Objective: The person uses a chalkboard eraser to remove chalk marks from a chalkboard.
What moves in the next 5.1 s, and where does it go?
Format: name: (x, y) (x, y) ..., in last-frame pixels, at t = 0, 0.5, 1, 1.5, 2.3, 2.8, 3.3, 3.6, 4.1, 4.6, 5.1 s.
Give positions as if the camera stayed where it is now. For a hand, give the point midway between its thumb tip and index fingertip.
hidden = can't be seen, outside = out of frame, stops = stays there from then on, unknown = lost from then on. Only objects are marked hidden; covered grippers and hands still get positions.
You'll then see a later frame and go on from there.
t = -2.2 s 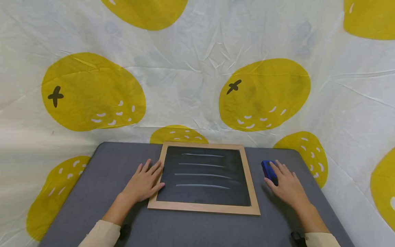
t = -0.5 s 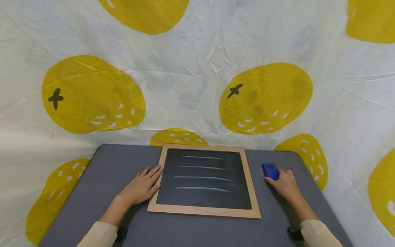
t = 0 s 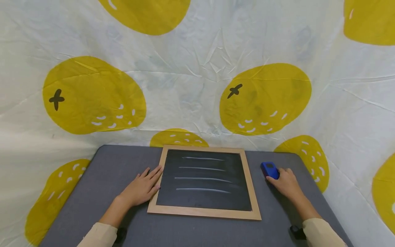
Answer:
blue chalkboard eraser: (270, 172) (261, 164) (251, 158) (244, 159) (233, 157) (225, 157) (216, 156) (210, 155) (198, 154) (183, 154) (174, 155)
right hand: (278, 175) (268, 166) (258, 160) (251, 159) (239, 157) (231, 157) (221, 156) (215, 155) (202, 154) (188, 154) (179, 154)

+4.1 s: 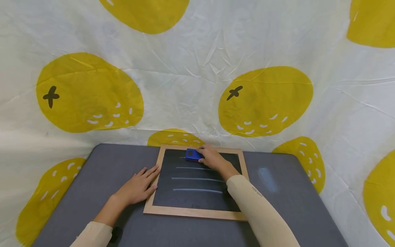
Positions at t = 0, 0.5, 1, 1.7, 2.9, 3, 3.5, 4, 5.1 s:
blue chalkboard eraser: (196, 155) (181, 155) (171, 155) (172, 156) (212, 157) (215, 157) (226, 158) (221, 158) (189, 156)
right hand: (200, 155) (185, 154) (176, 154) (177, 157) (218, 157) (221, 157) (232, 157) (227, 158) (192, 155)

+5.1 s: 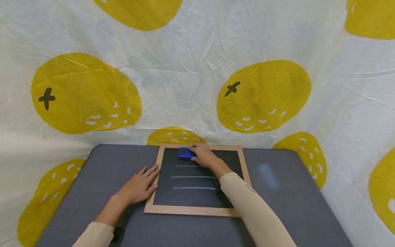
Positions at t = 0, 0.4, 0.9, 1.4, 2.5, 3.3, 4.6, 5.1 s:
blue chalkboard eraser: (188, 154) (173, 154) (172, 154) (187, 155) (226, 156) (226, 160) (212, 166) (193, 165)
right hand: (192, 153) (179, 154) (178, 155) (192, 155) (232, 155) (232, 160) (218, 167) (198, 166)

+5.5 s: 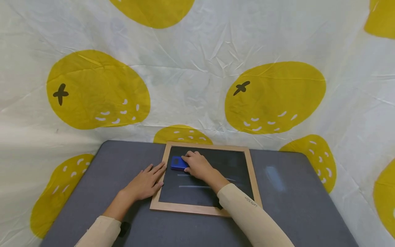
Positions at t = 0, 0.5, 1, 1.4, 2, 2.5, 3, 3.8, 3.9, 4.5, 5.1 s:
blue chalkboard eraser: (181, 163) (176, 162) (183, 162) (199, 163) (229, 165) (233, 167) (220, 164) (184, 160) (181, 160) (176, 161) (190, 162)
right hand: (186, 163) (181, 162) (189, 162) (206, 163) (235, 166) (240, 167) (225, 165) (188, 160) (185, 160) (182, 161) (196, 162)

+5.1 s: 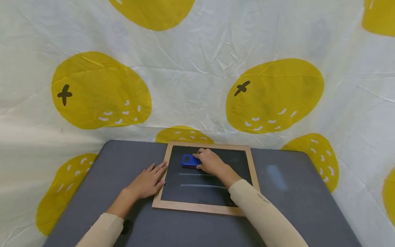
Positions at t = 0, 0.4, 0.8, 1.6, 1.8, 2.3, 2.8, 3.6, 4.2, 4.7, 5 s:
blue chalkboard eraser: (192, 161) (214, 163) (229, 165) (235, 165) (235, 170) (236, 177) (235, 178) (207, 174) (181, 172) (176, 171) (176, 174)
right hand: (198, 161) (221, 163) (236, 166) (241, 167) (242, 171) (243, 179) (241, 180) (212, 176) (187, 172) (181, 172) (182, 174)

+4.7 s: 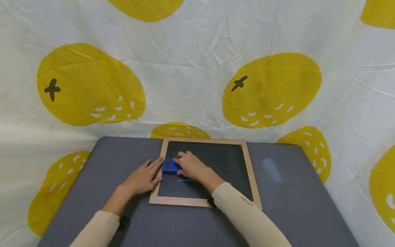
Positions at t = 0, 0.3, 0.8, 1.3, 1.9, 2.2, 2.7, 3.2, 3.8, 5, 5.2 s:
blue chalkboard eraser: (173, 167) (172, 170) (185, 171) (208, 169) (233, 170) (232, 170) (213, 171) (181, 169) (174, 168) (233, 169) (233, 169)
right hand: (178, 168) (178, 170) (191, 171) (214, 170) (239, 171) (239, 172) (218, 172) (186, 169) (180, 168) (239, 171) (239, 171)

